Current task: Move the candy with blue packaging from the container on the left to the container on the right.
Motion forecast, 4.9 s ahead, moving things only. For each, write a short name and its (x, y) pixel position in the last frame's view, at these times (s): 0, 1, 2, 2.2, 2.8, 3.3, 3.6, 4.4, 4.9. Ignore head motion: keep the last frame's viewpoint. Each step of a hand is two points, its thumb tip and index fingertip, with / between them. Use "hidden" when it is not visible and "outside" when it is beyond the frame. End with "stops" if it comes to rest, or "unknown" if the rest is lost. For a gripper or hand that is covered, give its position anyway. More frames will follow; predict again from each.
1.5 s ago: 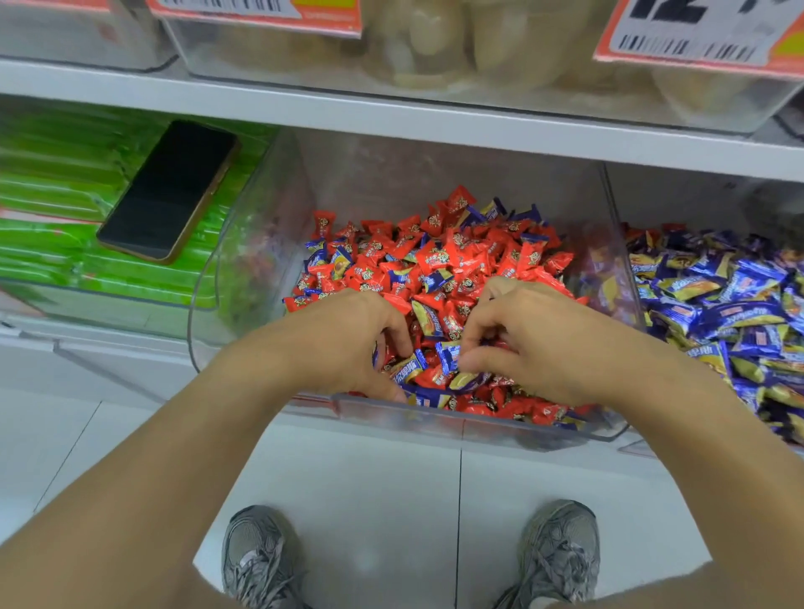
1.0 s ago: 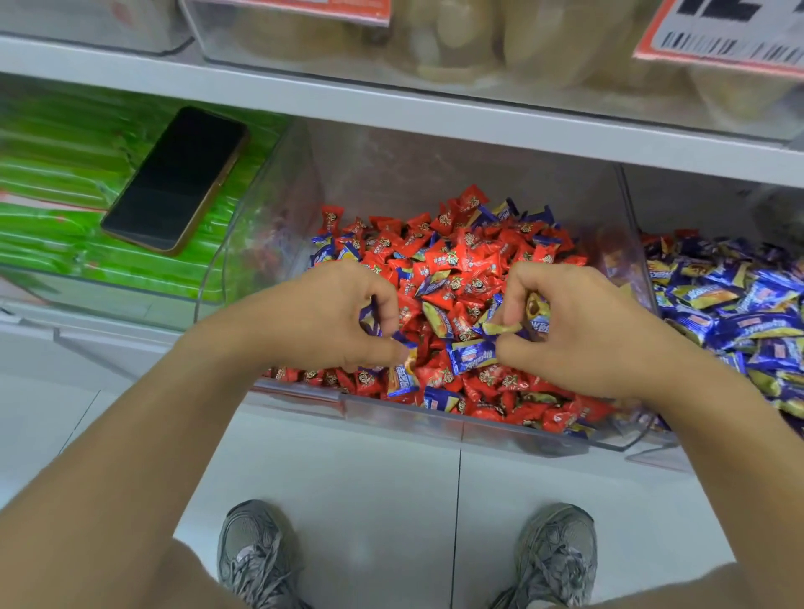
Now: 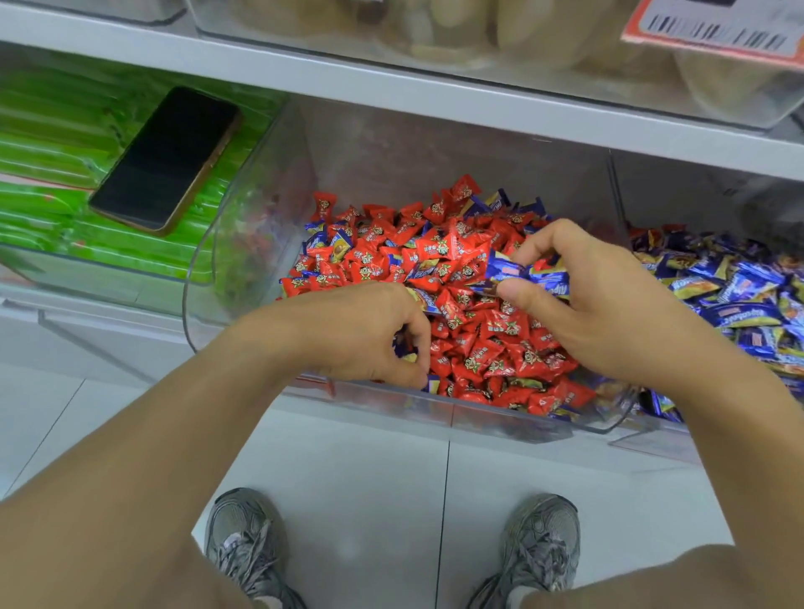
handful of blue-wrapped candies: (404, 344) (365, 273) (399, 252) (400, 251) (752, 277) hidden hidden hidden hidden
handful of blue-wrapped candies: (533, 276) (480, 280) (505, 278) (546, 273) outside outside hidden hidden hidden
left hand: (432, 379)/(426, 379) (382, 300)/(376, 287) (422, 258)/(413, 240) (400, 251)/(395, 248) (787, 282)/(745, 297) outside (621, 284)/(637, 257) (370, 309)/(363, 283) (370, 307)/(363, 262)
right hand: (499, 284)/(514, 269) (453, 287)/(468, 289) (456, 284)/(466, 291) (494, 274)/(494, 272) outside outside (789, 292)/(802, 260) (448, 338)/(443, 225) (431, 344)/(453, 232)

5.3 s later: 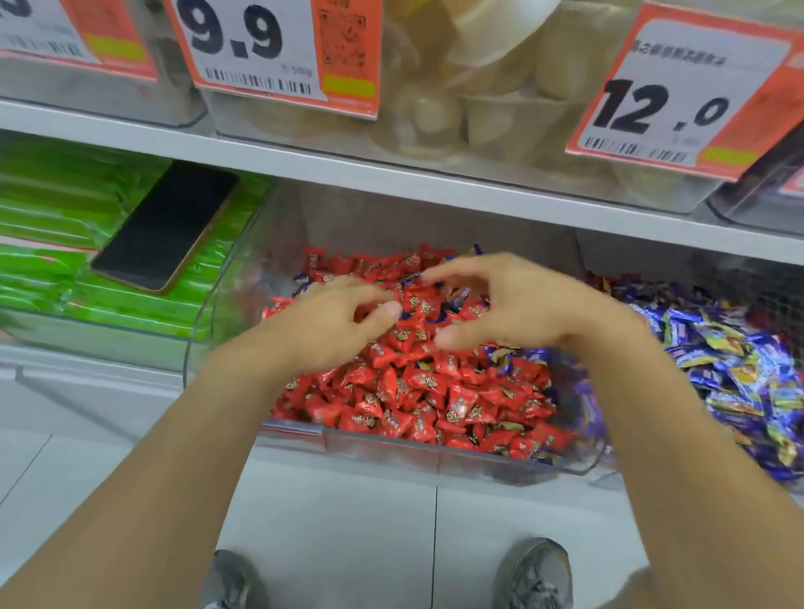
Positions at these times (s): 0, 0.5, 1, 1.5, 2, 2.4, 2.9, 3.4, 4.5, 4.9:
handful of blue-wrapped candies: hidden hidden hidden hidden (367, 288) (385, 357) (358, 321) (378, 311) (423, 339) (387, 315)
handful of blue-wrapped candies: hidden hidden hidden hidden (468, 301) (453, 348) (483, 320) (493, 349) (482, 382) (476, 306)
left hand: (406, 311)/(398, 297) (399, 339)/(395, 302) (408, 355)/(404, 253) (366, 356)/(379, 311) (378, 304)/(394, 285) (413, 401)/(398, 357) (382, 347)/(361, 327) (396, 313)/(360, 326) (446, 370)/(431, 316) (412, 333)/(380, 323)
right hand: (435, 346)/(419, 278) (494, 371)/(473, 298) (400, 358)/(382, 265) (422, 351)/(414, 291) (460, 308)/(436, 293) (420, 365)/(424, 345) (456, 322)/(448, 318) (431, 377)/(475, 365) (454, 413)/(451, 361) (455, 306)/(474, 302)

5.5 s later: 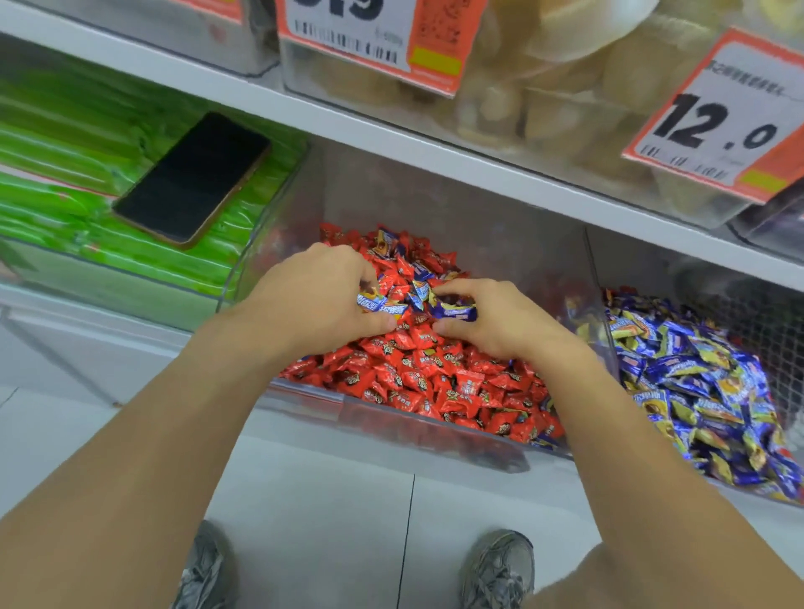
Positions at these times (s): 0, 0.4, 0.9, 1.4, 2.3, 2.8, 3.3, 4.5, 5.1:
handful of blue-wrapped candies: (378, 301) (370, 303) (369, 305) (372, 299) (362, 300) (374, 303) (369, 289) (665, 317) (710, 346)
handful of blue-wrapped candies: (454, 309) (459, 300) (459, 299) (459, 290) (472, 307) (506, 326) (459, 315) (775, 338) outside
left hand: (402, 316)/(376, 292) (395, 318)/(368, 284) (392, 321)/(367, 289) (398, 315)/(372, 283) (386, 316)/(359, 282) (408, 320)/(376, 294) (401, 301)/(364, 277) (705, 332)/(697, 317) (727, 381)/(743, 320)
right hand: (432, 325)/(431, 287) (443, 307)/(438, 306) (430, 296)/(441, 295) (439, 297)/(429, 267) (432, 332)/(437, 312) (465, 352)/(465, 332) (420, 338)/(432, 323) (731, 332)/(733, 315) (800, 388)/(797, 328)

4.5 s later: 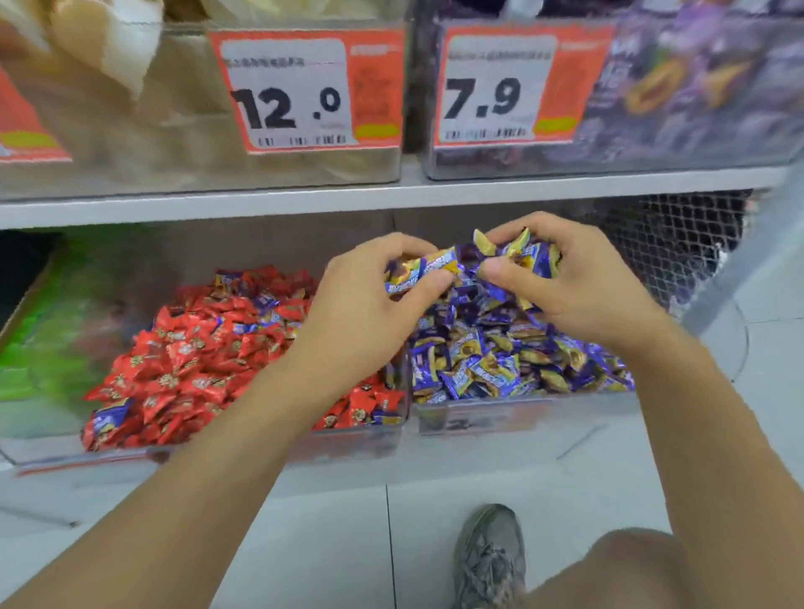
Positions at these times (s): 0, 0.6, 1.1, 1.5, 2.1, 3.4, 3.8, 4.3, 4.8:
handful of blue-wrapped candies: (421, 270) (489, 279) hidden hidden hidden hidden hidden hidden hidden
handful of blue-wrapped candies: (521, 255) (606, 270) hidden hidden hidden hidden hidden hidden hidden
handful of blue-wrapped candies: hidden hidden hidden hidden hidden hidden hidden (214, 327) (181, 288)
left hand: (446, 273)/(442, 260) (512, 306)/(514, 246) (256, 400)/(249, 354) (184, 373)/(181, 345) (145, 377)/(161, 336) (236, 340)/(235, 300) (232, 349)/(223, 331) (221, 334)/(207, 331) (183, 289)/(159, 305)
right hand: (484, 263)/(487, 246) (596, 287)/(569, 235) (260, 403)/(249, 337) (254, 389)/(244, 360) (184, 383)/(180, 342) (246, 345)/(245, 316) (241, 362)/(257, 300) (265, 344)/(261, 331) (272, 312)/(287, 310)

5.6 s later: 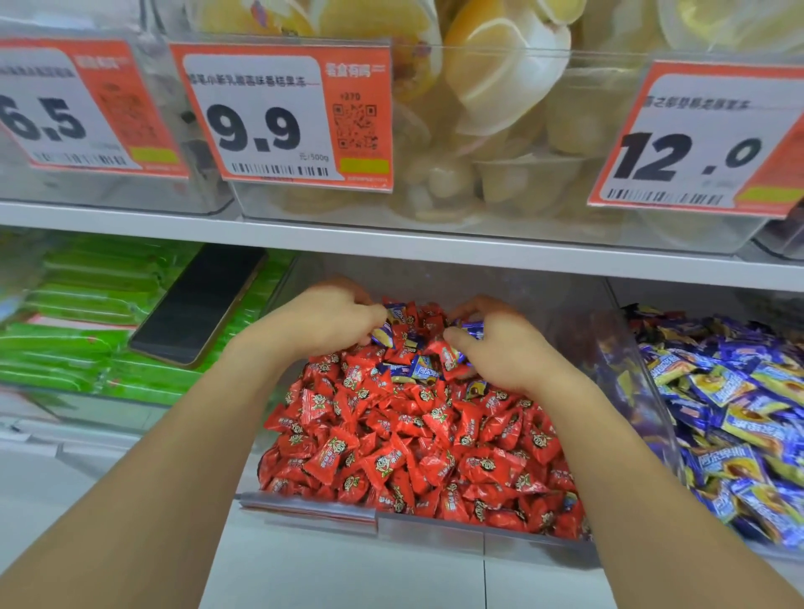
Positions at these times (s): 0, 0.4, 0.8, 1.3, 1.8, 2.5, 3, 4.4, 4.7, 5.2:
handful of blue-wrapped candies: (381, 333) (392, 330) (406, 356) (377, 318) (382, 319) hidden hidden (710, 361) outside outside
handful of blue-wrapped candies: (470, 333) (471, 339) (469, 325) (446, 330) (424, 293) (452, 316) (482, 341) outside outside outside
left hand: (382, 310)/(376, 334) (410, 331)/(406, 330) (409, 389)/(400, 372) (381, 331)/(375, 311) (398, 334)/(376, 334) (406, 306)/(383, 323) (416, 317)/(404, 334) (751, 372)/(729, 371) outside (761, 410)/(771, 341)
right hand: (441, 326)/(447, 318) (447, 332)/(437, 328) (446, 337)/(434, 341) (426, 341)/(451, 348) (390, 299)/(393, 290) (434, 311)/(442, 319) (467, 336)/(467, 345) (758, 388)/(735, 391) outside outside

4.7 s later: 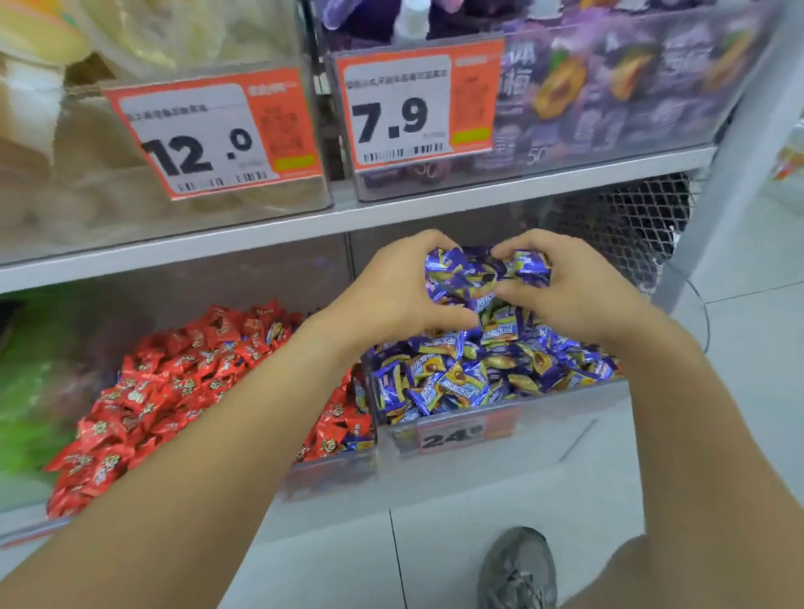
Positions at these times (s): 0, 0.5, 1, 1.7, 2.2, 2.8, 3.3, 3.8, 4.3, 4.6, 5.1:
handful of blue-wrapped candies: (455, 276) (452, 296) hidden hidden hidden hidden hidden hidden hidden hidden hidden
handful of blue-wrapped candies: (525, 267) (564, 265) hidden hidden hidden hidden hidden hidden hidden hidden hidden
handful of blue-wrapped candies: hidden hidden hidden hidden hidden hidden (136, 411) (192, 343) (223, 382) (199, 371) (202, 339)
handful of blue-wrapped candies: hidden hidden hidden hidden hidden (238, 385) (266, 364) (283, 353) (263, 395) (254, 381) (288, 325)
left hand: (482, 320)/(463, 255) (419, 313)/(424, 259) (306, 382)/(300, 355) (240, 407)/(215, 328) (191, 424)/(179, 361) (201, 439)/(209, 364) (171, 411)/(176, 357) (191, 344)/(203, 328) (245, 411)/(245, 378) (222, 383)/(204, 368) (204, 336)/(214, 320)
right hand: (490, 283)/(489, 254) (544, 301)/(526, 223) (307, 369)/(273, 312) (265, 383)/(255, 381) (210, 434)/(169, 371) (222, 402)/(196, 376) (262, 372)/(234, 342) (283, 357)/(257, 357) (233, 435)/(258, 387) (226, 403)/(266, 383) (267, 331)/(282, 334)

